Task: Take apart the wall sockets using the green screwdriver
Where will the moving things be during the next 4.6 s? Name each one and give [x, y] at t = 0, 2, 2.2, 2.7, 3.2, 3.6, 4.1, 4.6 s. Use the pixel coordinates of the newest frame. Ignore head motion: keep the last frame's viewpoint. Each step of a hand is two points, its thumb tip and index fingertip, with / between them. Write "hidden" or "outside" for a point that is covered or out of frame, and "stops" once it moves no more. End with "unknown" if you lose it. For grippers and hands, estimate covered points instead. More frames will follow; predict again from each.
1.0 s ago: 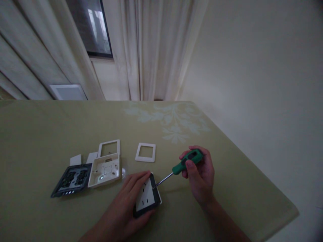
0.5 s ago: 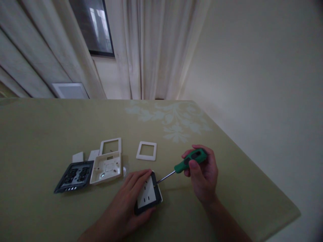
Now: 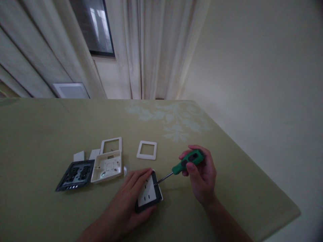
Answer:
green-handled screwdriver: [180, 167] [170, 194] [173, 195] [176, 187] [171, 200] [183, 177] [184, 159] [183, 158]
dark socket module with white face: [148, 192] [159, 212] [156, 212] [155, 210] [156, 207] [158, 197] [152, 203] [150, 199]
white socket back box: [161, 194] [161, 227] [161, 227] [161, 227] [161, 227] [163, 221] [165, 213] [158, 209]
left hand: [149, 203]/[154, 172] [162, 196]/[165, 203] [163, 193]/[160, 199] [169, 194]/[165, 196] [164, 190]/[162, 190] [164, 203]/[165, 177] [149, 221]/[160, 191] [151, 221]/[161, 178]
right hand: [189, 161]/[190, 148] [167, 204]/[163, 179] [163, 203]/[156, 176] [159, 196]/[155, 184] [158, 207]/[158, 197] [174, 174]/[164, 177] [183, 145]/[172, 156] [181, 145]/[171, 157]

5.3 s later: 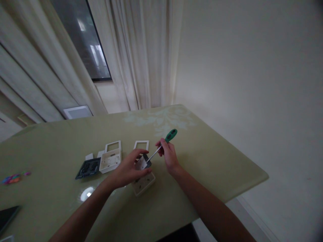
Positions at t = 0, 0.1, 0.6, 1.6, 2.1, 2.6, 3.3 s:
green-handled screwdriver: [163, 145] [164, 143] [163, 148] [159, 153] stops
dark socket module with white face: [142, 165] [138, 162] [128, 152] [136, 153] [147, 149] [161, 135] [167, 138]
left hand: [150, 169]/[149, 153] [147, 162]/[145, 151] [122, 143]/[135, 140] unknown
right hand: [161, 137]/[157, 146] [163, 136]/[159, 146] [155, 145]/[158, 149] [136, 165]/[138, 142] [142, 160]/[147, 142] [158, 138]/[158, 135] [170, 131]/[163, 133]

